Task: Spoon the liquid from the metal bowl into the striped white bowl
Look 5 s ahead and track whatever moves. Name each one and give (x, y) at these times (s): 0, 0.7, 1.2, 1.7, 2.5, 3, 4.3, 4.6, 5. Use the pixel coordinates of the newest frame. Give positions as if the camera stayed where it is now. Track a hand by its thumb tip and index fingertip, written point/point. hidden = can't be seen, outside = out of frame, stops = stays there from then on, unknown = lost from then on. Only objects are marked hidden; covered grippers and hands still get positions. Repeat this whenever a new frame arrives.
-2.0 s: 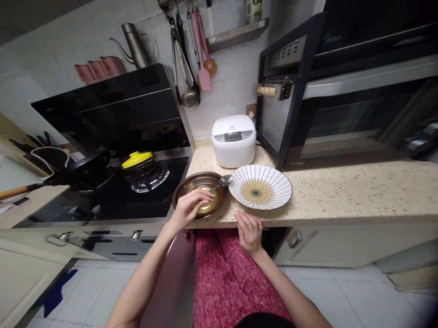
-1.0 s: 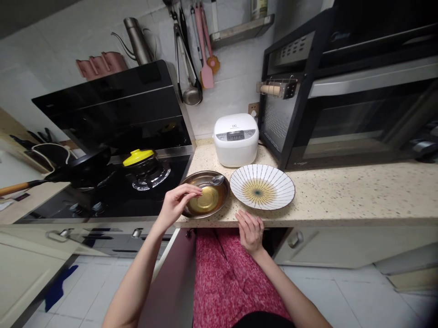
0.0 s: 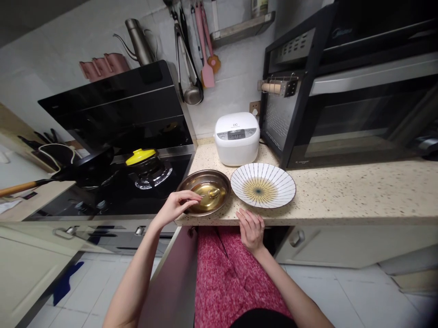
small metal spoon: (205, 196) (207, 192) (208, 185) (219, 185) (230, 189) (221, 186) (206, 196) (206, 195) (207, 188)
left hand: (199, 202)/(202, 203) (198, 199)/(202, 200) (195, 194)/(199, 195) (209, 195)/(213, 196) (215, 207)/(227, 204) (208, 198)/(217, 196) (203, 205)/(206, 201) (202, 202)/(206, 199) (199, 198)/(204, 195)

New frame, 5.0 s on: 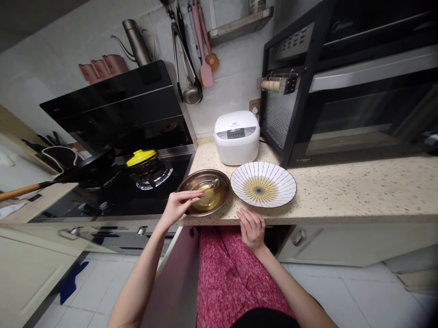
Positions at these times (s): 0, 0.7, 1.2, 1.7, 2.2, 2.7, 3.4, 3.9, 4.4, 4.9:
small metal spoon: (207, 188) (218, 186) (225, 189) (228, 189) (222, 186) (207, 193) (207, 195) (206, 187) (209, 183) (222, 189)
left hand: (199, 199)/(204, 195) (207, 200)/(213, 199) (213, 205)/(222, 203) (214, 212)/(227, 205) (208, 203)/(220, 199) (199, 198)/(206, 197) (202, 202)/(206, 199) (197, 196)/(201, 193) (198, 195)/(202, 193) (211, 203)/(217, 202)

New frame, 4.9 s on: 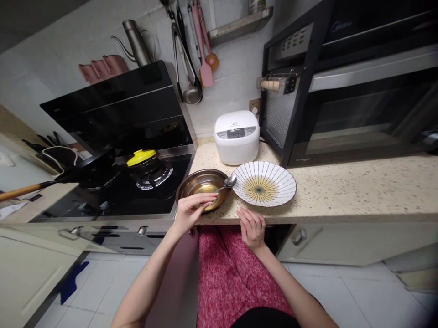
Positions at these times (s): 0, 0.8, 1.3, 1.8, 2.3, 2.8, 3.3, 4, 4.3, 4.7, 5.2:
small metal spoon: (222, 189) (227, 188) (228, 189) (208, 188) (207, 193) (203, 191) (206, 194) (204, 181) (213, 181) (222, 187) (228, 190)
left hand: (211, 203)/(218, 202) (213, 208)/(226, 202) (213, 207)/(226, 202) (197, 195)/(206, 194) (202, 198)/(205, 199) (196, 192)/(197, 197) (194, 192)/(195, 197) (187, 184)/(189, 187) (195, 188)/(199, 191) (207, 199)/(215, 200) (211, 207)/(222, 205)

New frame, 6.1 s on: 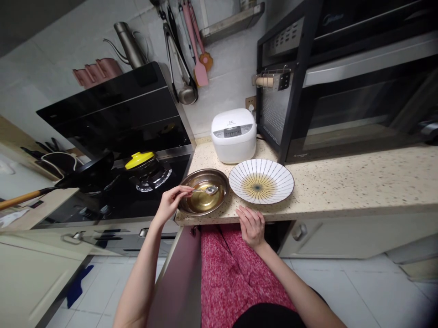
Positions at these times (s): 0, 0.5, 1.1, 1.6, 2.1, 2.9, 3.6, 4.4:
small metal spoon: (201, 190) (202, 192) (203, 184) (211, 182) (217, 184) (221, 184) (204, 181) (207, 197)
left hand: (187, 192)/(191, 194) (188, 193)/(191, 195) (186, 189)/(188, 192) (194, 189)/(198, 190) (204, 197)/(212, 196) (207, 195)/(215, 195) (192, 184)/(198, 184) (202, 205)/(208, 201)

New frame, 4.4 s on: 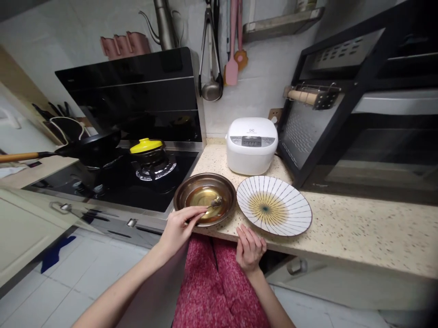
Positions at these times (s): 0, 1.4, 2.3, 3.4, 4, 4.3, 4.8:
small metal spoon: (209, 206) (214, 218) (208, 216) (212, 216) (214, 215) (215, 214) (218, 210)
left hand: (202, 215)/(210, 211) (209, 230)/(216, 223) (211, 230)/(217, 227) (208, 231)/(216, 231) (209, 232)/(218, 232) (209, 233)/(217, 233) (211, 229)/(220, 228)

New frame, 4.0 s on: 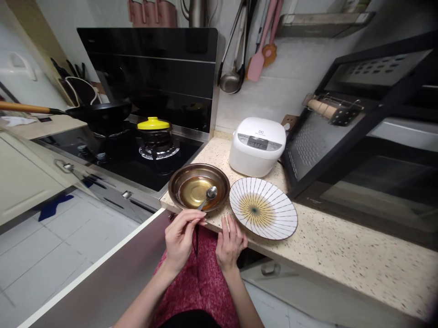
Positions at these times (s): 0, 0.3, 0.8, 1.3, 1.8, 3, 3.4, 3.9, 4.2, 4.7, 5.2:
small metal spoon: (204, 203) (206, 202) (209, 199) (228, 204) (240, 212) (200, 205) (203, 206) (210, 198) (223, 199) (239, 210) (211, 198)
left hand: (197, 217)/(204, 219) (196, 218)/(203, 219) (198, 214)/(207, 216) (222, 222)/(233, 225) (233, 245)/(246, 243) (193, 212)/(201, 211) (193, 215)/(200, 215) (197, 213)/(205, 213) (212, 221)/(224, 221) (230, 243)/(243, 241) (196, 215)/(205, 215)
right hand: (221, 232)/(223, 217) (219, 233)/(222, 217) (218, 234)/(218, 218) (220, 235)/(218, 222) (216, 234)/(217, 221) (219, 235)/(219, 219) (219, 235)/(221, 220) (219, 234)/(219, 219) (220, 235)/(218, 220) (218, 237)/(217, 225) (219, 234)/(218, 219)

